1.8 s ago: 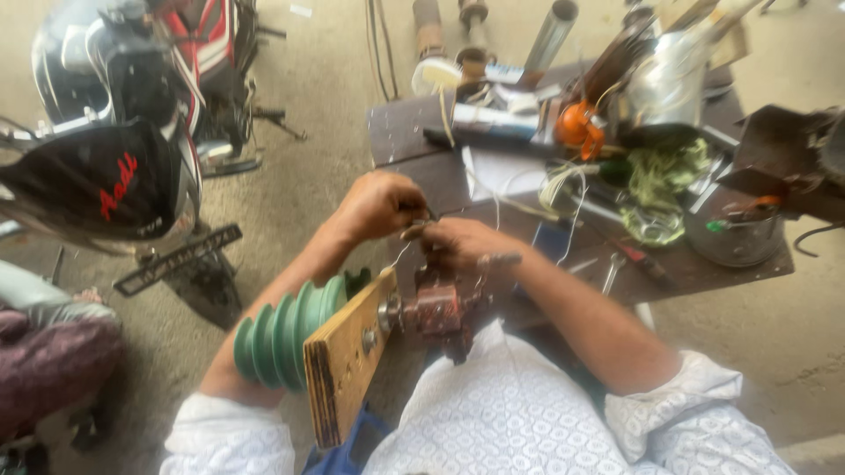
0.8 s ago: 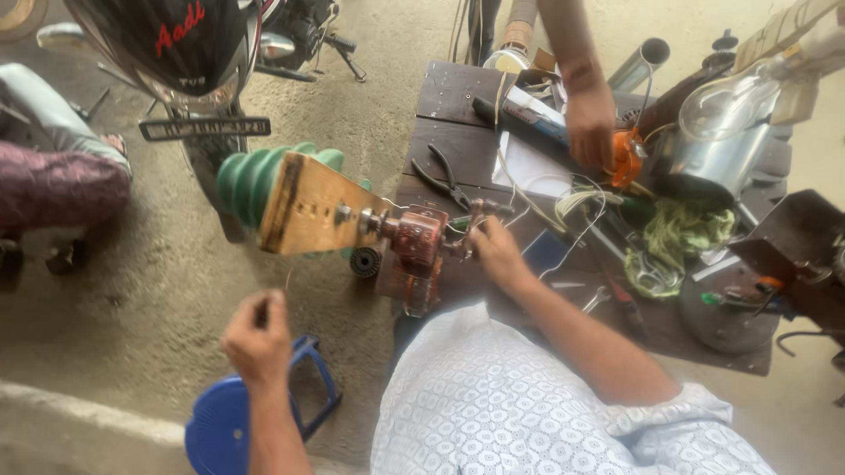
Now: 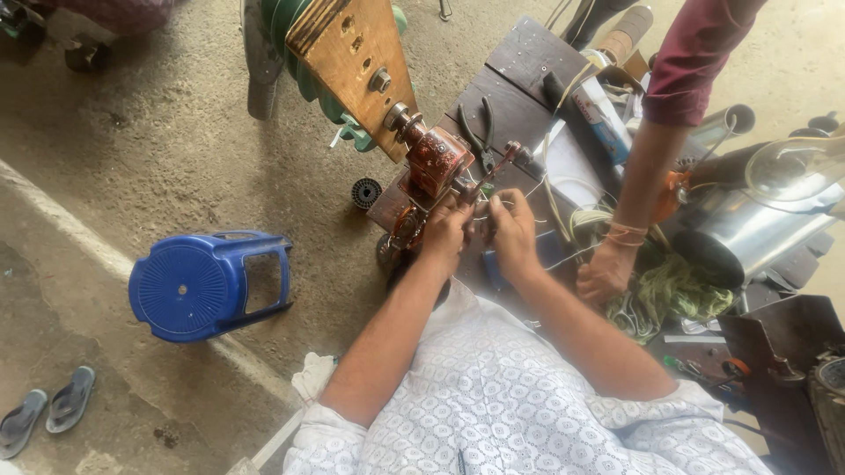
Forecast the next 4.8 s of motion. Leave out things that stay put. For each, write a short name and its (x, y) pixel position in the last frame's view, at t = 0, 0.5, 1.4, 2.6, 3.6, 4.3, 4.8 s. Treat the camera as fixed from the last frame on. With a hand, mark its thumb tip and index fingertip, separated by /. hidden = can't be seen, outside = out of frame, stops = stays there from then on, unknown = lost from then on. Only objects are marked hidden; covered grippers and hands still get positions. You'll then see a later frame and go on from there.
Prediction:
white string: (481, 195) (495, 196) (492, 143) (476, 97) (548, 98) (481, 74) (469, 104)
left hand: (472, 203)/(475, 194) (480, 208)/(490, 196) (495, 203)/(499, 189) (506, 167)/(495, 171) (551, 66)/(539, 79) (532, 78)/(534, 45) (459, 162)/(460, 171)
right hand: (494, 199)/(490, 201) (510, 197)/(506, 199) (506, 113)/(500, 113) (489, 84)/(482, 84) (482, 74)/(473, 72) (510, 123)/(489, 123) (489, 117)/(483, 88)

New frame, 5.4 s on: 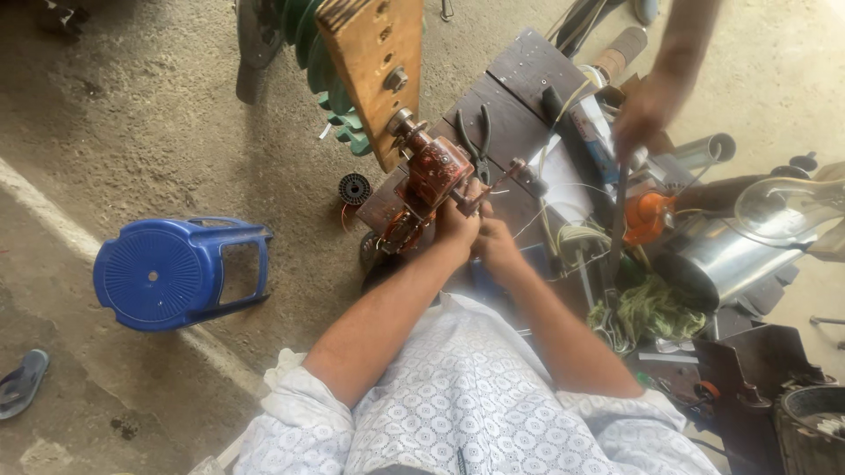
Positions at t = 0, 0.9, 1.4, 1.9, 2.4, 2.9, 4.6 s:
silver open-ended wrench: (531, 320) (531, 320) (531, 320) (531, 320) (531, 320) (488, 333) hidden
white string: (481, 195) (456, 194) (448, 195) (479, 184) (472, 192) (444, 184) hidden
left hand: (474, 184)/(484, 195) (455, 215)/(465, 230) (446, 226)/(450, 221) (461, 200)/(471, 214) (464, 196)/(472, 204) (329, 207)/(337, 219) (158, 110)/(191, 103)
right hand: (462, 235)/(459, 226) (470, 203)/(463, 198) (473, 206)/(470, 194) (502, 196)/(498, 190) (502, 212)/(505, 200) (484, 298)/(498, 294) unknown

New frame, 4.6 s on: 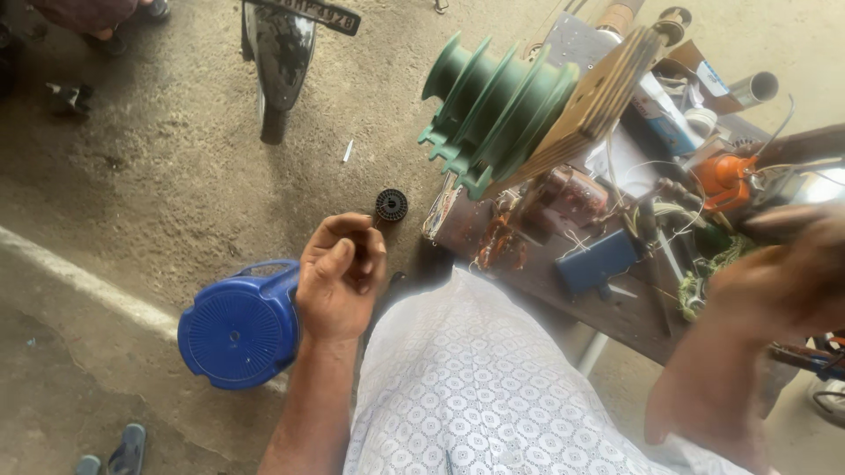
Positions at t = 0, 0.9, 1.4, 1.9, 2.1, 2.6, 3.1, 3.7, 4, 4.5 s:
thin copper wire: hidden (230, 159) (338, 185) (287, 109) (307, 117) (357, 137) (336, 69) (421, 12) (453, 44) (568, 42)
left hand: (340, 246)/(360, 225) (40, 55)/(86, 51) (323, 173)/(342, 167) (282, 81)/(290, 82) outside (326, 114)/(347, 94) (323, 67)/(338, 73) outside outside (541, 11)/(525, 15)

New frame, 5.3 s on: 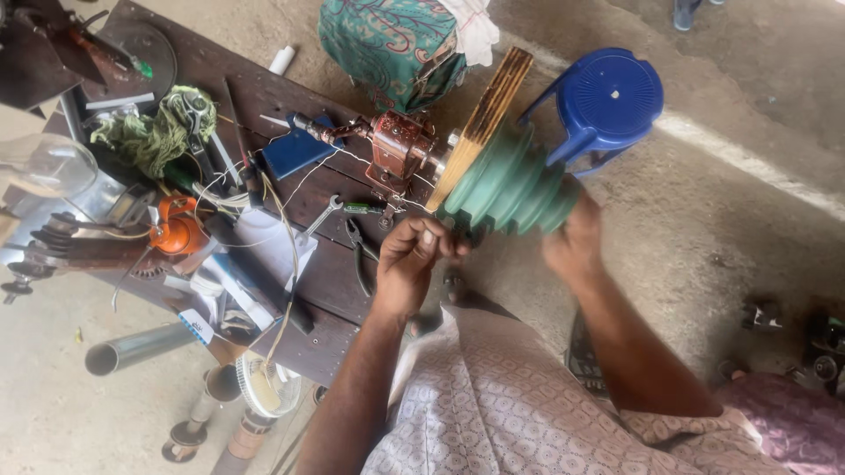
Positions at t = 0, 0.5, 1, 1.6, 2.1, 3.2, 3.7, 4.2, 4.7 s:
left hand: (430, 232)/(441, 237) (415, 203)/(426, 206) (379, 124)/(392, 128) (448, 69)/(459, 76) (412, 138)/(427, 141) (447, 109)/(460, 108) (446, 122)/(459, 118) (452, 121)/(467, 119) (460, 120)/(477, 117)
right hand: (533, 199)/(527, 201) (501, 200)/(525, 187) (533, 176)/(536, 185) (508, 190)/(517, 178) (496, 171)/(530, 158) (548, 205)/(527, 222) (521, 201)/(514, 184) (451, 252)/(456, 260) (538, 222)/(541, 224)

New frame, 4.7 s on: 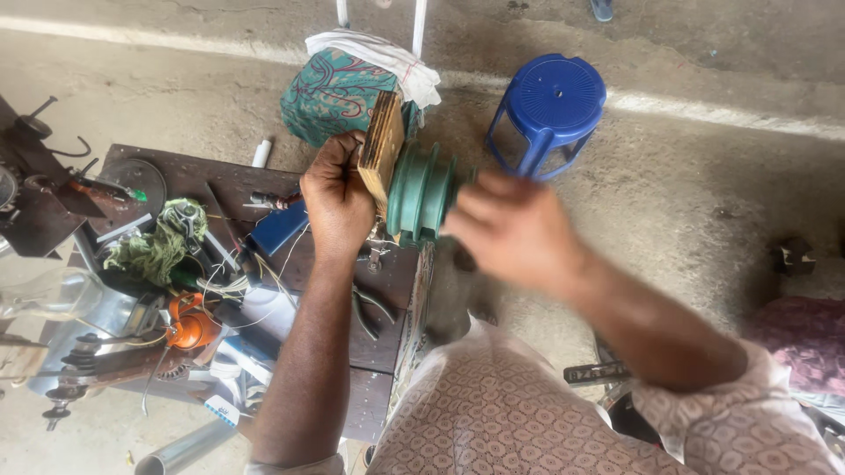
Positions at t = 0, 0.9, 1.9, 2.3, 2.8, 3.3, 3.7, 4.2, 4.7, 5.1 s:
thin copper wire: hidden hidden (475, 198) (471, 203) (466, 212) (463, 211) (465, 216) (469, 218) (469, 207) (473, 219)
left hand: (360, 150)/(370, 142) (368, 159)/(377, 145) (410, 278)/(415, 272) (393, 306)/(397, 301) (399, 347)/(403, 338) (426, 347)/(429, 342) stops
right hand: (459, 216)/(461, 216) (461, 203)/(465, 198) (456, 274)/(458, 280) (473, 253)/(485, 265) (489, 167)/(496, 182) (452, 254)/(454, 261) (451, 273)/(466, 287) (491, 156)/(504, 163) (461, 249)/(462, 249) (461, 274)/(479, 287)

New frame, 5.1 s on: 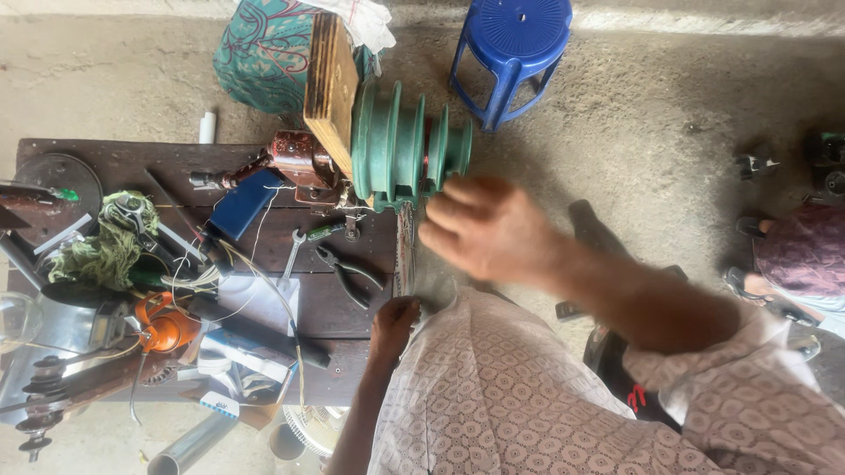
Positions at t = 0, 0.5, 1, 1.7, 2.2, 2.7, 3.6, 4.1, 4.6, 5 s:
thin copper wire: (428, 152) (447, 155) (440, 151) (447, 147) (439, 152) (435, 153) (433, 185) (433, 185) (439, 126) (426, 124)
left hand: (415, 305)/(416, 302) (401, 316)/(402, 317) (400, 317)/(401, 316) (400, 314)/(400, 313) (399, 311)/(400, 308) (389, 278)/(390, 267) (317, 444)/(262, 402) (376, 437)/(332, 374) (385, 177)/(334, 88) (408, 120)/(347, 55)
right hand: (427, 218)/(448, 228) (461, 119)/(469, 125) (422, 254)/(440, 261) (461, 144)/(457, 144) (441, 225)/(464, 231) (452, 155)/(462, 140) (615, 140)/(640, 90) (597, 106)/(605, 73) (461, 89)/(444, 101) (435, 75)/(444, 77)

